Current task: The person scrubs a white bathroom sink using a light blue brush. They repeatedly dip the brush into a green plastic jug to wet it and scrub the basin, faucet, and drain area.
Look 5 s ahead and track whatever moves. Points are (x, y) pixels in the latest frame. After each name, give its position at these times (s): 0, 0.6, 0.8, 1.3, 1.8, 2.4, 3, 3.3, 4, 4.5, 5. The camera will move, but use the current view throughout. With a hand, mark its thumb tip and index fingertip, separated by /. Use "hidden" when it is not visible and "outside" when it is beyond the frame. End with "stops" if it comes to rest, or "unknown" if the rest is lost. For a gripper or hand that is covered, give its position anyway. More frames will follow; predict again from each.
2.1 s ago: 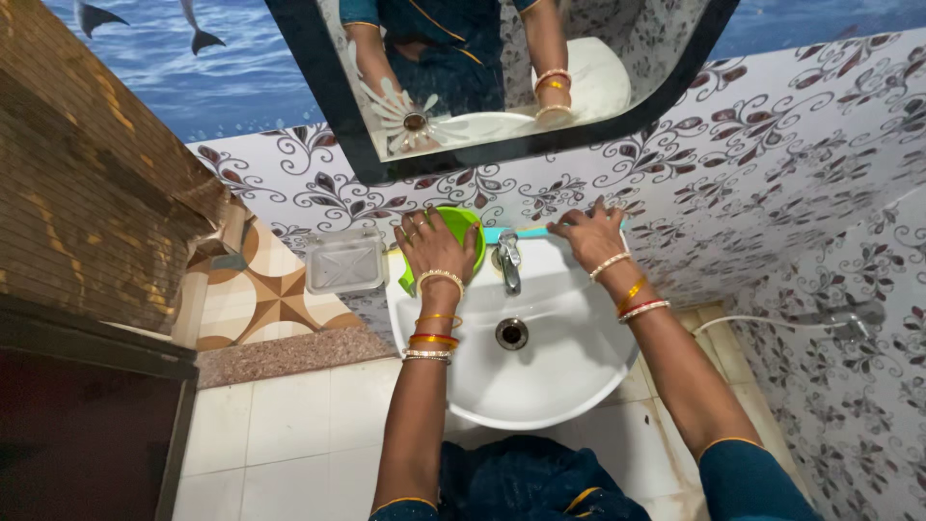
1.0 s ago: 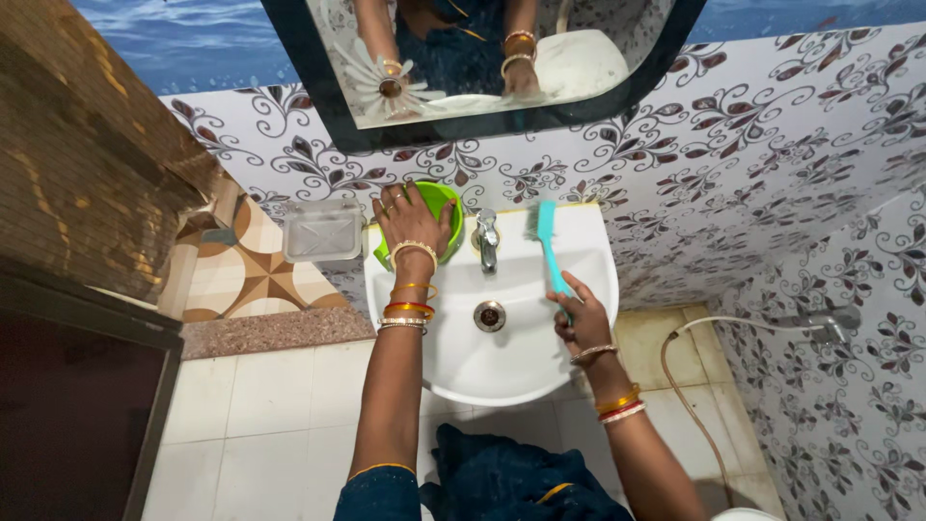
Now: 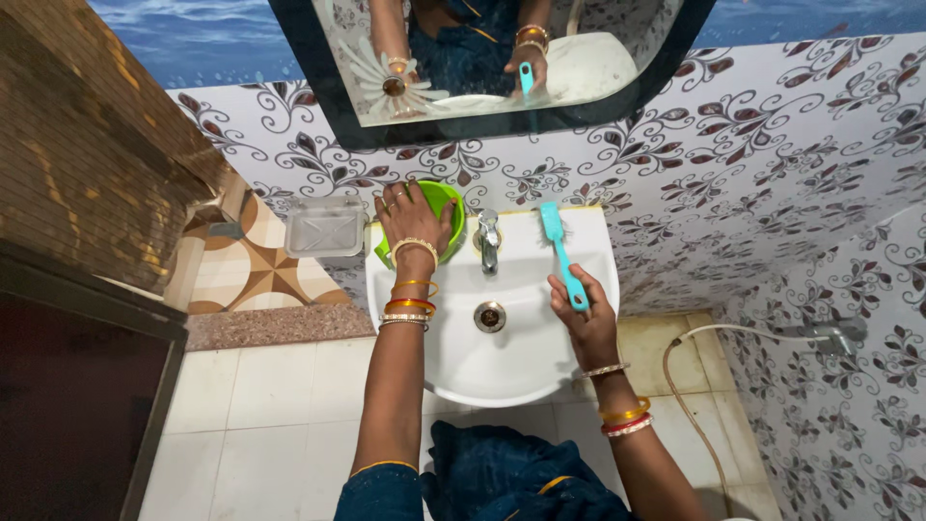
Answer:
light blue scrub brush: (561, 256) (577, 258) (554, 259) (522, 274) (521, 282) (518, 276) (519, 261) (520, 284) (522, 266) stops
right hand: (556, 298)/(568, 269) (573, 273)/(576, 262) (547, 276)/(550, 265) (528, 290)/(529, 280) (525, 294)/(525, 287) (521, 288)/(520, 276) (522, 274)/(523, 263) (525, 299)/(525, 287) (528, 280)/(525, 270) stops

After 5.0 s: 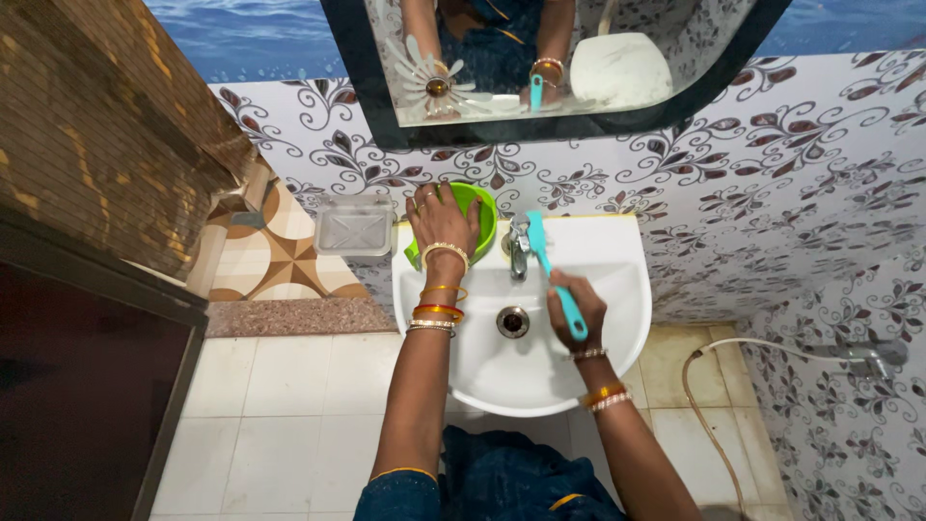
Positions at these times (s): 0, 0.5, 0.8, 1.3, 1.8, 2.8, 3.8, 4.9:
light blue scrub brush: (551, 275) (555, 280) (551, 298) (560, 307) (559, 302) (534, 307) (577, 311) (630, 269)
right hand: (554, 290)/(555, 278) (558, 295)/(559, 283) (552, 316)/(555, 303) (565, 323)/(564, 312) (564, 316)/(568, 302) (532, 327)/(537, 315) (575, 331)/(581, 322) (622, 279)/(626, 273)

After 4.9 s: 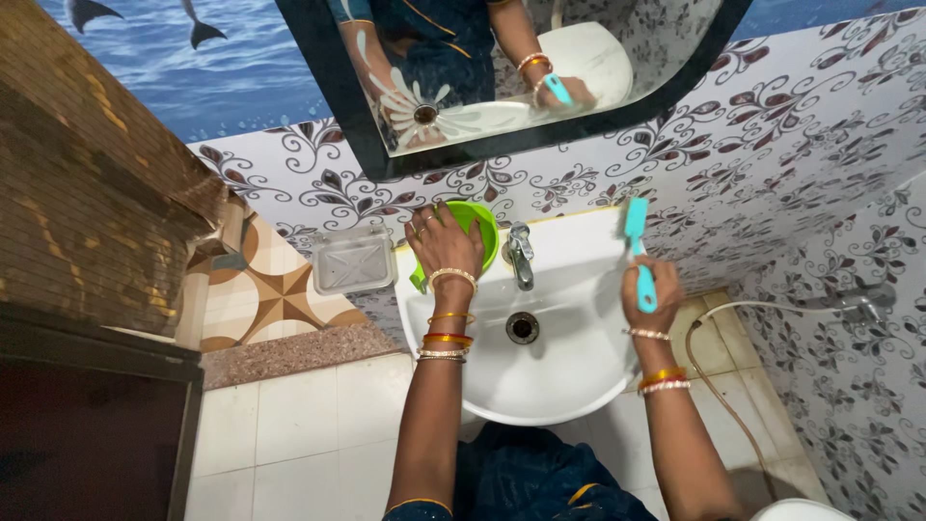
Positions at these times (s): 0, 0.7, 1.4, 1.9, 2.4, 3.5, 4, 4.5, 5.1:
light blue scrub brush: (638, 255) (592, 259) (569, 297) (565, 295) (571, 296) (606, 280) (598, 291) (595, 288) (621, 260)
left hand: (473, 221)/(437, 202) (477, 222)/(438, 201) (475, 224)/(436, 203) (476, 225)/(437, 203) (471, 222)/(438, 204) (511, 275)/(469, 220) (499, 263)/(436, 219) (464, 286)/(417, 239) (468, 285)/(433, 263)
right hand: (632, 266)/(636, 260) (586, 277)/(590, 267) (577, 314)/(580, 302) (570, 313)/(571, 302) (579, 311)/(581, 302) (608, 290)/(610, 284) (603, 303)/(605, 294) (597, 301)/(600, 292) (622, 272)/(622, 263)

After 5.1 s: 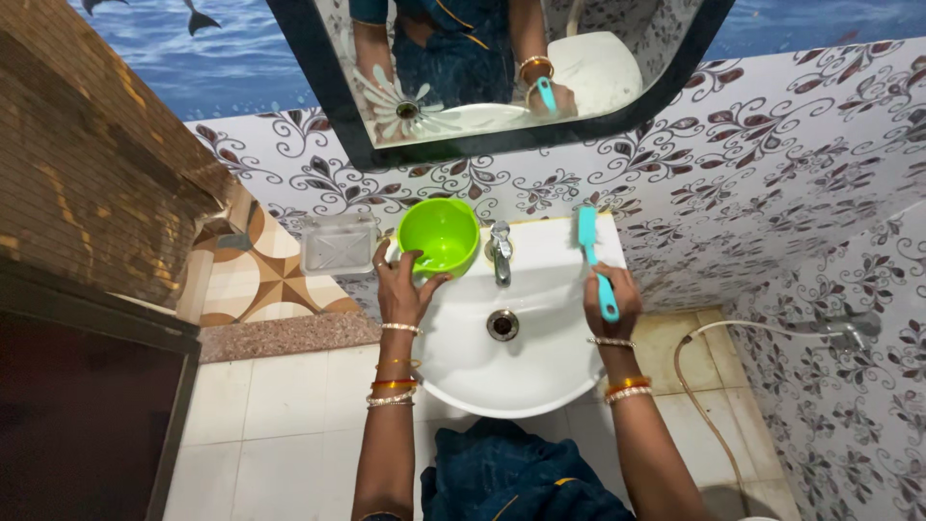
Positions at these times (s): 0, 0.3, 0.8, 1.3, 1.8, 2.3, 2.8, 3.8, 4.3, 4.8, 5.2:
light blue scrub brush: (595, 263) (553, 291) (545, 284) (563, 284) (539, 284) (543, 281) (540, 283) (569, 281) (568, 293) (551, 313) (594, 302)
left hand: (447, 276)/(414, 252) (456, 276)/(414, 240) (444, 280)/(374, 256) (410, 285)/(375, 274) (385, 272)/(377, 283) (383, 270)/(380, 293) stops
right hand: (595, 275)/(596, 267) (556, 308)/(557, 298) (550, 298)/(549, 290) (568, 296)/(568, 290) (544, 299)/(544, 291) (547, 297)/(548, 288) (543, 300)/(545, 290) (574, 297)/(577, 288) (570, 311)/(576, 300) (559, 332)/(561, 318) (592, 320)/(597, 307)

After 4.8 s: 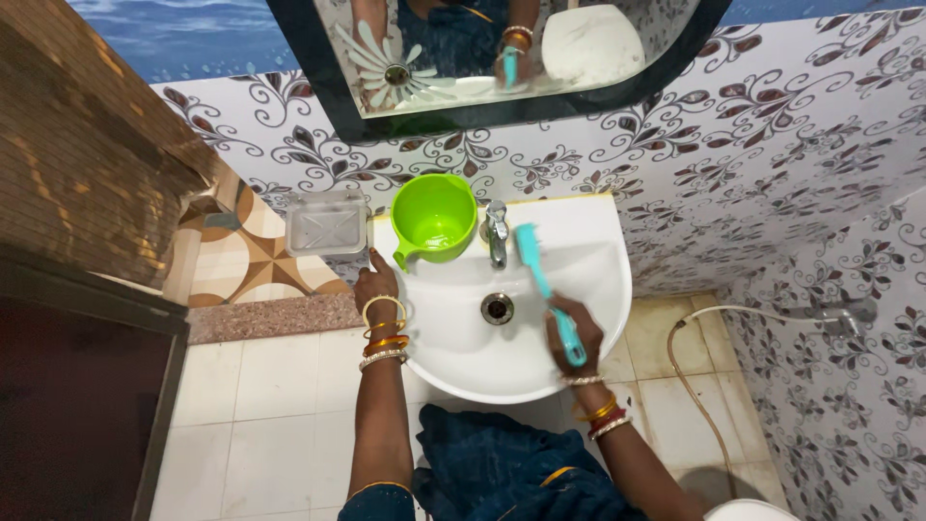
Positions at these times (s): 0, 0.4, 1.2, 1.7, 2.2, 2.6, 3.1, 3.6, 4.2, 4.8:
light blue scrub brush: (547, 294) (590, 283) (603, 287) (598, 289) (605, 279) (554, 269) (528, 273) (506, 283) stops
right hand: (554, 313)/(557, 300) (588, 301)/(593, 288) (599, 308)/(606, 295) (599, 308)/(611, 293) (614, 283)/(623, 276) (561, 271)/(565, 265) (537, 278)/(542, 272) (514, 293)/(515, 282) (501, 300)/(501, 284) (510, 297)/(512, 283)

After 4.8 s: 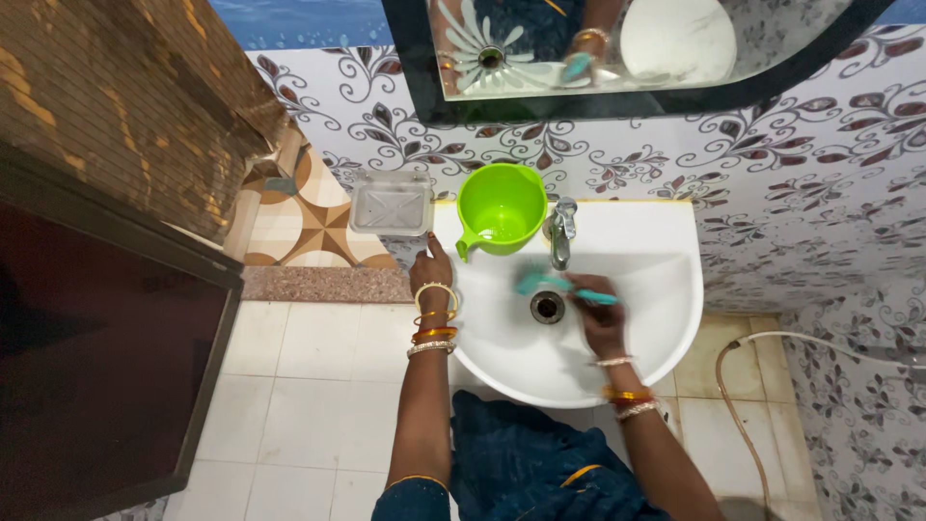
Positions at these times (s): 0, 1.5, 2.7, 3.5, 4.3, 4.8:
light blue scrub brush: (566, 288) (665, 282) (588, 328) (538, 336) (498, 345) (529, 348)
left hand: (430, 234)/(429, 256) (430, 236)/(427, 257) (429, 236)/(427, 257) (427, 238)/(426, 258) (428, 236)/(429, 257) (495, 288)/(486, 287)
right hand: (568, 302)/(573, 288) (666, 282)/(677, 277) (609, 342)/(616, 328) (546, 374)/(545, 334) (518, 371)/(515, 351) (532, 369)/(539, 363)

